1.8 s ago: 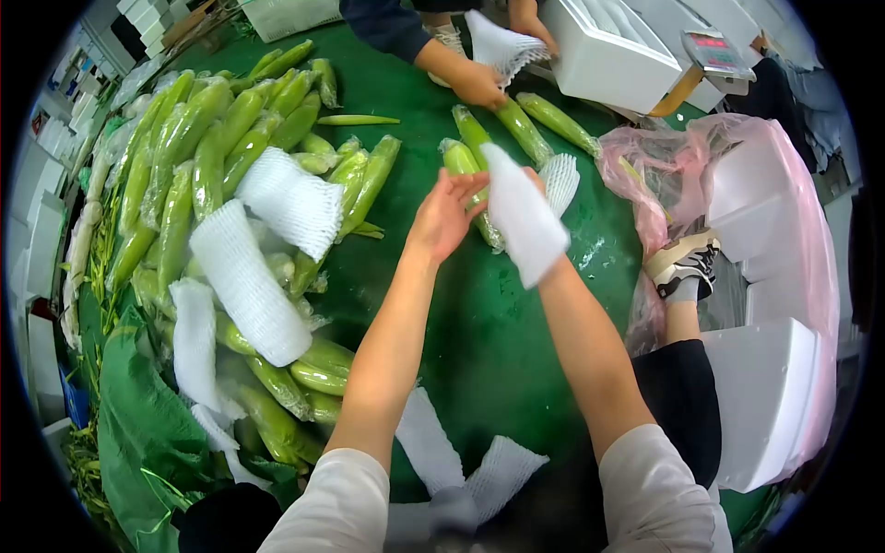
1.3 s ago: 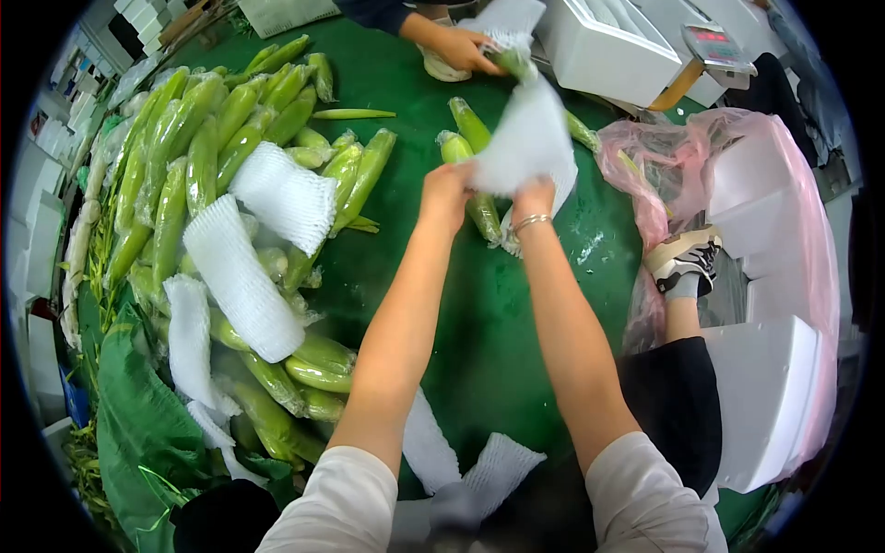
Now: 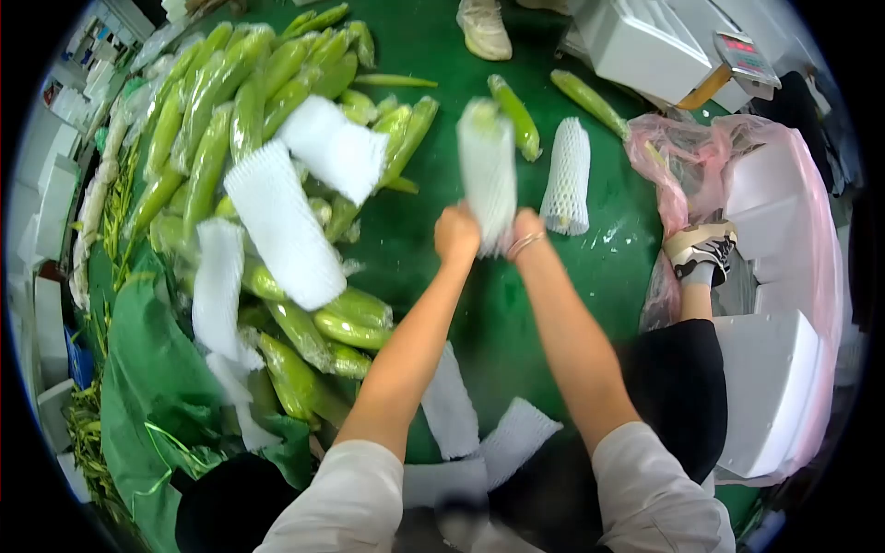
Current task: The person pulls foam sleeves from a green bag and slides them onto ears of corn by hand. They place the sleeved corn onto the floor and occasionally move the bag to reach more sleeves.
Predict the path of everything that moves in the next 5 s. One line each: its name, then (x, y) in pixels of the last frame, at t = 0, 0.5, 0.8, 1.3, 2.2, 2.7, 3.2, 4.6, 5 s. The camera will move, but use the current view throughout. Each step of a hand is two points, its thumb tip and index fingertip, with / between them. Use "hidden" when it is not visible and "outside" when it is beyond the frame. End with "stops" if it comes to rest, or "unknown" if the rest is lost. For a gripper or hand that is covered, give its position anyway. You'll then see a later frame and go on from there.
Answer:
white foam sleeve: (488, 180) (547, 160) (547, 160) hidden hidden hidden hidden hidden hidden
wrapped ear of corn: (485, 166) (545, 153) (545, 153) hidden hidden hidden hidden hidden hidden
white foam sleeve: (449, 404) (454, 395) (433, 394) (435, 341) (443, 289) (501, 196) (426, 170) stops
wrapped ear of corn: (353, 329) (353, 329) (353, 329) (353, 329) (449, 289) (497, 207) (422, 180) stops
white foam sleeve: (516, 440) (516, 440) (516, 440) (516, 440) (516, 440) (516, 440) (443, 265) (331, 435) (488, 334)
wrapped ear of corn: (357, 306) (357, 306) (357, 306) (357, 306) (357, 306) (357, 306) (357, 306) (367, 339) (426, 303)
left hand: (469, 197)/(466, 211) (395, 293)/(404, 296) (417, 357)/(421, 338) (393, 354)/(393, 359) (372, 318)/(379, 322) (481, 241)/(486, 245) (374, 326)/(379, 303) (365, 368)/(378, 352) (416, 332)/(434, 324)
right hand: (515, 204)/(503, 207) (436, 369)/(442, 327) (425, 355)/(427, 343) (431, 308)/(437, 311) (434, 270)/(416, 271) (519, 414)/(545, 376) (390, 302)/(391, 278) (368, 355)/(374, 358) (445, 315)/(447, 301)

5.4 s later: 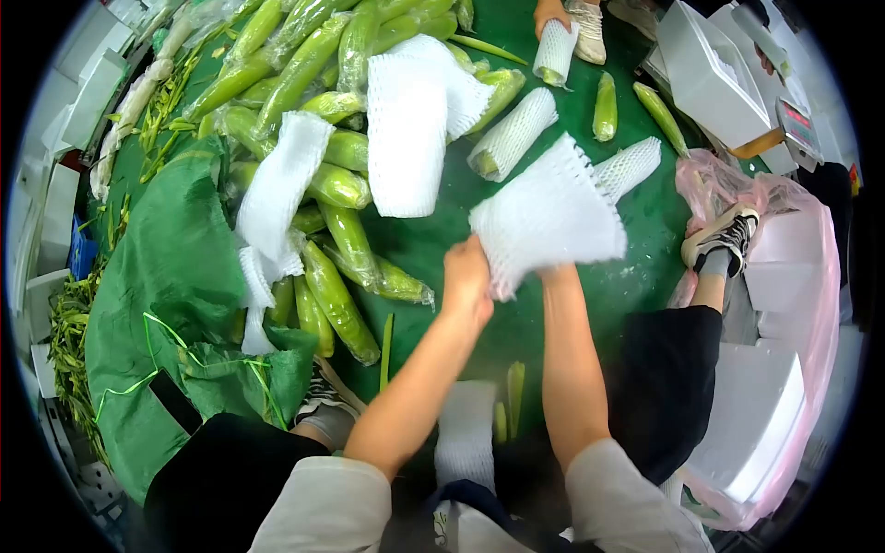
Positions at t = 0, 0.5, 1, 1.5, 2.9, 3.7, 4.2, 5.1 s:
white foam sleeve: (549, 218) (526, 152) stops
wrapped ear of corn: (509, 206) (532, 160) stops
white foam sleeve: (466, 431) (466, 431) (456, 375) (424, 313) (560, 168) (541, 188) stops
wrapped ear of corn: (387, 276) (387, 276) (387, 276) (387, 276) (562, 167) (542, 192) stops
white foam sleeve: (407, 135) (407, 135) (407, 135) (407, 135) (407, 135) (399, 343) (312, 405) (531, 124)
wrapped ear of corn: (339, 301) (339, 301) (339, 301) (339, 301) (339, 301) (339, 301) (331, 327) (531, 124)
left hand: (481, 236)/(492, 235) (487, 192)/(482, 193) (422, 297)/(435, 285) (368, 294)/(369, 297) (481, 203)/(475, 196) (364, 303)/(367, 294) (353, 355)/(361, 340) (423, 241)/(421, 244)
right hand: (545, 203)/(527, 199) (531, 226)/(519, 243) (486, 317)/(482, 302) (414, 258)/(410, 263) (540, 207)/(517, 208) (379, 288)/(383, 297) (371, 338)/(381, 346) (475, 174)/(471, 170)

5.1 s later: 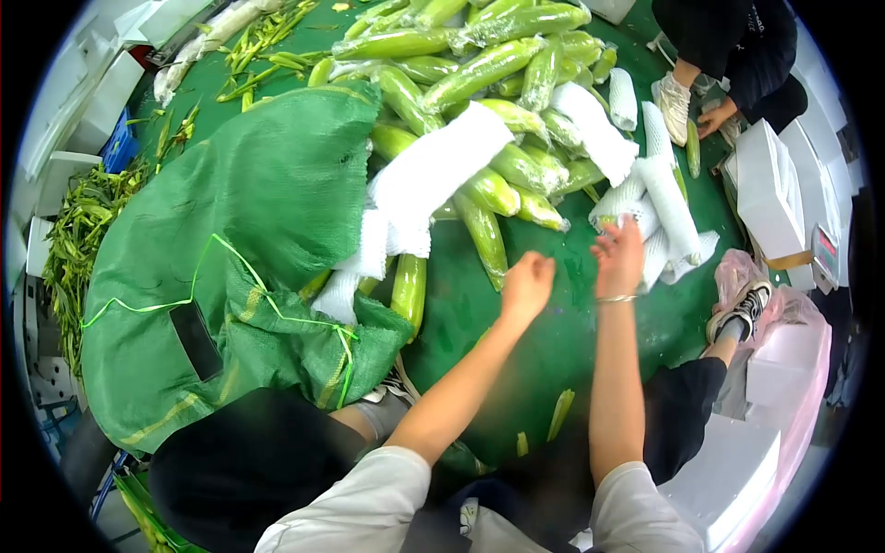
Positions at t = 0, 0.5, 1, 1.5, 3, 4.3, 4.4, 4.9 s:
white foam sleeve: (440, 162) (439, 200) (508, 292) (410, 346) (687, 178) stops
wrapped ear of corn: (409, 293) (409, 293) (409, 293) (424, 282) (687, 178) stops
white foam sleeve: (404, 232) (404, 232) (404, 232) (404, 232) (427, 212) (497, 330) (505, 318) (608, 280)
wrapped ear of corn: (483, 238) (483, 238) (483, 238) (483, 238) hidden (512, 312) (503, 314) (608, 280)
left hand: (547, 264)/(540, 266) (444, 262)/(452, 262) (430, 278)/(435, 268) (419, 325)/(403, 317) (447, 269)/(453, 273) (466, 298)/(479, 300) (467, 298)/(474, 303) (564, 256)/(555, 265)
right hand: (616, 226)/(609, 220) (526, 177)/(531, 175) (472, 279)/(472, 265) (446, 333)/(446, 342) (447, 230)/(478, 209) (497, 276)/(494, 285) (496, 283)/(494, 289) (604, 272)/(585, 259)

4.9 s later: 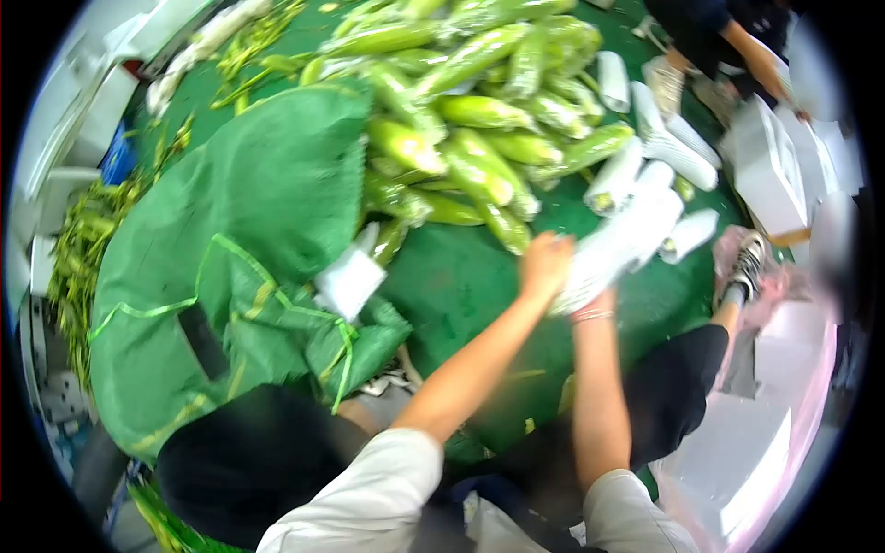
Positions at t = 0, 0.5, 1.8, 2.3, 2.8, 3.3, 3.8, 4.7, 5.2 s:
white foam sleeve: (606, 259) (657, 133) (657, 133) (657, 133) hidden hidden hidden hidden hidden
wrapped ear of corn: (606, 259) (657, 133) (657, 133) (657, 133) hidden hidden hidden hidden hidden
white foam sleeve: (350, 281) (348, 275) (513, 267) (534, 324) (617, 215) (656, 177) stops
wrapped ear of corn: hidden (496, 173) (496, 173) (536, 311) (623, 202) (656, 177) stops
white foam sleeve: (342, 281) (342, 281) (342, 281) (342, 281) (342, 281) (347, 279) (608, 186) (493, 299) (515, 222)
wrapped ear of corn: hidden (590, 175) (590, 175) (590, 175) (590, 175) (590, 175) (590, 175) (541, 190) (519, 197)
left hand: (562, 239)/(553, 247) (465, 274)/(470, 276) (504, 219)/(484, 224) (531, 297)/(539, 300) (555, 230)/(551, 236) (459, 271)/(464, 277) (589, 193)/(589, 182) (513, 278)/(545, 270) (502, 234)/(500, 249)
right hand: (603, 252)/(583, 241) (367, 271)/(396, 250) (523, 229)/(521, 231) (555, 259)/(546, 268) (596, 235)/(577, 225) (369, 241)/(375, 229) (616, 222)/(610, 209) (579, 273)/(569, 284) (539, 234)/(535, 241)

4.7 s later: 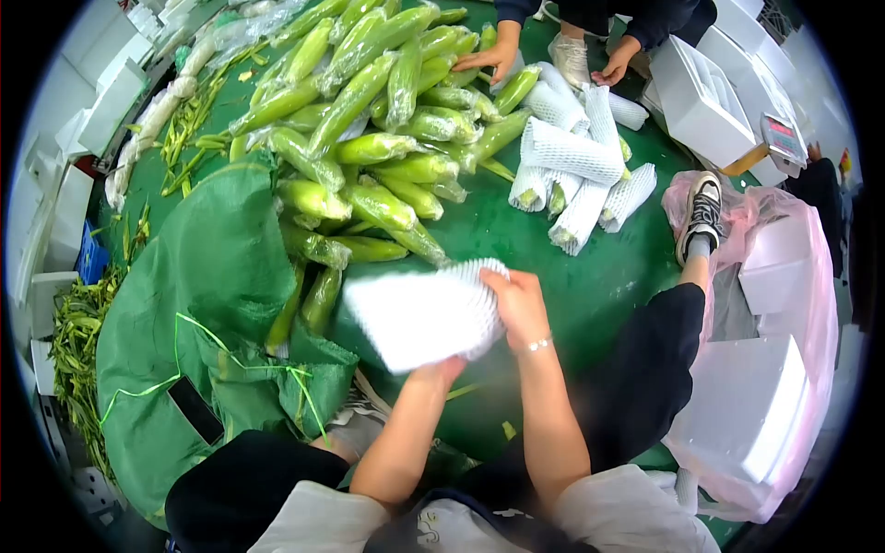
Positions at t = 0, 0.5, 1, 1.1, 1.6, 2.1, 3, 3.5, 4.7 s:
green woven bag: (207, 339) (207, 339) (207, 339) (207, 339) (207, 339) (194, 325) (142, 368) (142, 368) (180, 327)
white foam sleeve: (422, 318) (446, 238) (578, 95) stops
wrapped ear of corn: (463, 200) (445, 212) (588, 98) stops
wrapped ear of corn: (321, 299) (321, 299) (321, 299) (321, 299) (309, 307) (447, 285) (456, 302) stops
white foam sleeve: hidden hidden hidden hidden hidden hidden (287, 344) (454, 243) (259, 249)
left hand: (423, 295)/(458, 279) (426, 254)/(432, 268) (475, 232)/(481, 241) (436, 286)/(441, 289) (281, 321)/(286, 322) (290, 360)/(252, 362) (286, 344)/(264, 334) (437, 226)/(435, 212) (208, 355)/(189, 334)
right hand: (486, 273)/(481, 287) (466, 244)/(467, 251) (445, 206)/(438, 212) (323, 321)/(326, 313) (326, 305)/(306, 293) (467, 321)/(487, 297) (461, 346)/(491, 330) (433, 269)/(441, 233) (216, 263)/(218, 249)

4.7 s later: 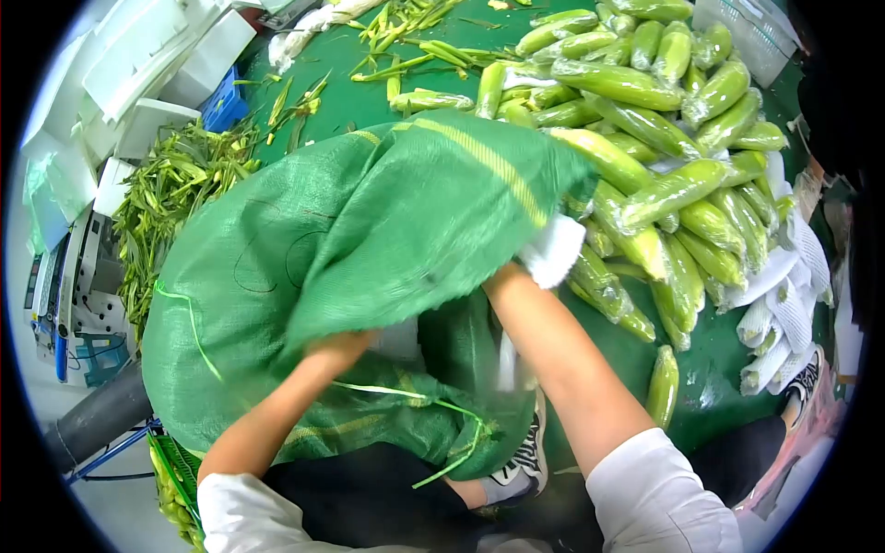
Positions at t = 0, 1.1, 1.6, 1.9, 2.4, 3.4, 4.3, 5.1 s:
green woven bag: (353, 276) (328, 280) (500, 463) (529, 473) stops
bunch of white foam sleeves: (398, 339) (422, 351) (668, 338) (771, 263) (797, 166) (801, 242) stops
white foam sleeve: hidden hidden hidden hidden hidden hidden (639, 486) (678, 460)
left hand: (375, 327)/(357, 286) (348, 291)/(339, 278) (607, 373)/(600, 353) (783, 310)/(761, 277) (805, 224)/(776, 150) (613, 275)/(614, 260) (648, 444)/(632, 448) (708, 413)/(693, 424)
right hand: (436, 212)/(443, 193) (404, 248)/(415, 228) (621, 332)/(618, 298) (782, 248)/(764, 229) (821, 173)/(835, 168) unknown

